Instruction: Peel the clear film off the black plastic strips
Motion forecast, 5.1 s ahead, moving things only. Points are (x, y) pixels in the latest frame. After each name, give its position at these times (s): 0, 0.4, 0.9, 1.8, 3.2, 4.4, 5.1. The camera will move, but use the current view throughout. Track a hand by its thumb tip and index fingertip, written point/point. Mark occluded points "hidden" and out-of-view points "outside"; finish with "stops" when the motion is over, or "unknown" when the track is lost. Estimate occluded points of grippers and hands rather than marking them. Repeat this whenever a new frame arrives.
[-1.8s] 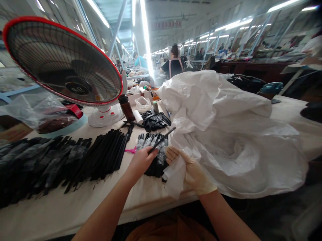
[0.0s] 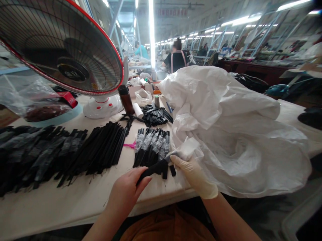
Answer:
bunch of clear film sleeves: (184, 153) (172, 172) (186, 172) (186, 166) (176, 163) (190, 167) (178, 181)
black plastic strip: (156, 167) (167, 157) (169, 164) (168, 166) hidden hidden hidden
black plastic strip: hidden hidden hidden hidden hidden (163, 175) (171, 162)
small bunch of black strips: hidden hidden hidden hidden (118, 141) (142, 164) (151, 157)
left hand: (148, 177)/(148, 170) (152, 174)/(151, 172) (157, 174)/(155, 181) (168, 165)/(166, 170) (125, 148)/(122, 145) (151, 186)/(144, 188) (160, 176)/(153, 180)
right hand: (170, 157)/(170, 159) (162, 165)/(158, 159) (178, 153)/(171, 156) (184, 151)/(174, 150) (168, 158)/(174, 167) (185, 148)/(188, 159) (171, 160)/(169, 163)

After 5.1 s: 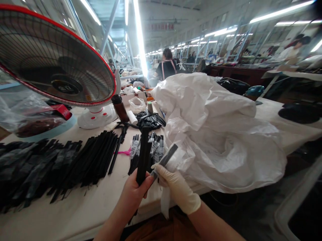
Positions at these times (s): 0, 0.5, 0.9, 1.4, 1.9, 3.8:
bunch of clear film sleeves: (169, 181) (176, 177) (175, 165) (177, 157) (175, 151) (173, 160)
small bunch of black strips: (143, 161) (141, 162) (147, 144) (167, 150) (154, 148) (161, 161)
left hand: (151, 178)/(146, 183) (152, 178)/(147, 183) (148, 151)/(148, 152) (165, 164)/(162, 166) (157, 157)/(155, 163) unknown
right hand: (161, 161)/(160, 165) (168, 158)/(164, 167) (169, 152)/(166, 148) (175, 143)/(170, 144) (151, 170)/(152, 169) (167, 158)/(161, 162)

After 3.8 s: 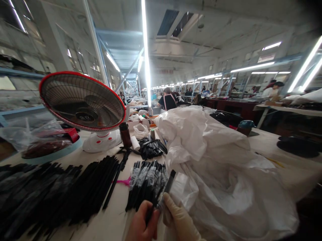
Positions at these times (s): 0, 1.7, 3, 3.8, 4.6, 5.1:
bunch of clear film sleeves: (176, 194) (176, 192) (179, 195) (179, 203) (166, 199) (176, 180)
small bunch of black strips: (164, 194) (156, 197) (167, 195) hidden hidden hidden
black plastic strip: hidden hidden hidden hidden (114, 178) (141, 192)
right hand: (170, 191)/(164, 196) (170, 184)/(170, 195) (173, 184)/(165, 187) (179, 176)/(175, 174) (164, 193)/(168, 208) (175, 173)/(176, 182)

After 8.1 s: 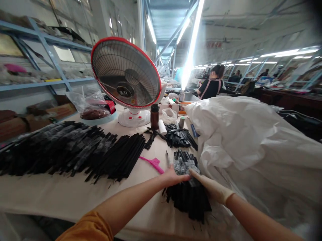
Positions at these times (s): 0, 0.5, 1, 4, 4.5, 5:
bundle of film-wrapped black strips: (186, 182) (201, 181) (206, 174) (87, 147) (90, 146) (90, 148)
pile of bare black strips: (121, 157) (121, 157) (121, 157) hidden (124, 160) (135, 166)
right hand: (201, 170)/(196, 170) (212, 179)/(208, 174) (213, 174)/(201, 169) unknown

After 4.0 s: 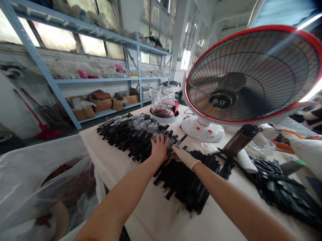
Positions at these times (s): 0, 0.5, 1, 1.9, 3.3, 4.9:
bundle of film-wrapped black strips: (162, 144) (164, 144) (164, 146) (169, 145) (172, 159) (179, 158)
pile of bare black strips: hidden (192, 177) (209, 196) (222, 205) (258, 235) (258, 235)
left hand: (169, 156)/(168, 138) (168, 156)/(169, 138) (168, 156)/(169, 138) (170, 156)/(170, 139) (167, 145)/(161, 139) (145, 141)/(143, 140)

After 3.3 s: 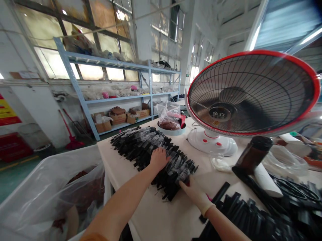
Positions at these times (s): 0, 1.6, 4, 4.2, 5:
bundle of film-wrapped black strips: (174, 171) (181, 170) stops
handful of black strips: hidden hidden (296, 231) outside outside
left hand: (169, 156)/(165, 150) (148, 151)/(146, 151) outside outside/(291, 229) unknown

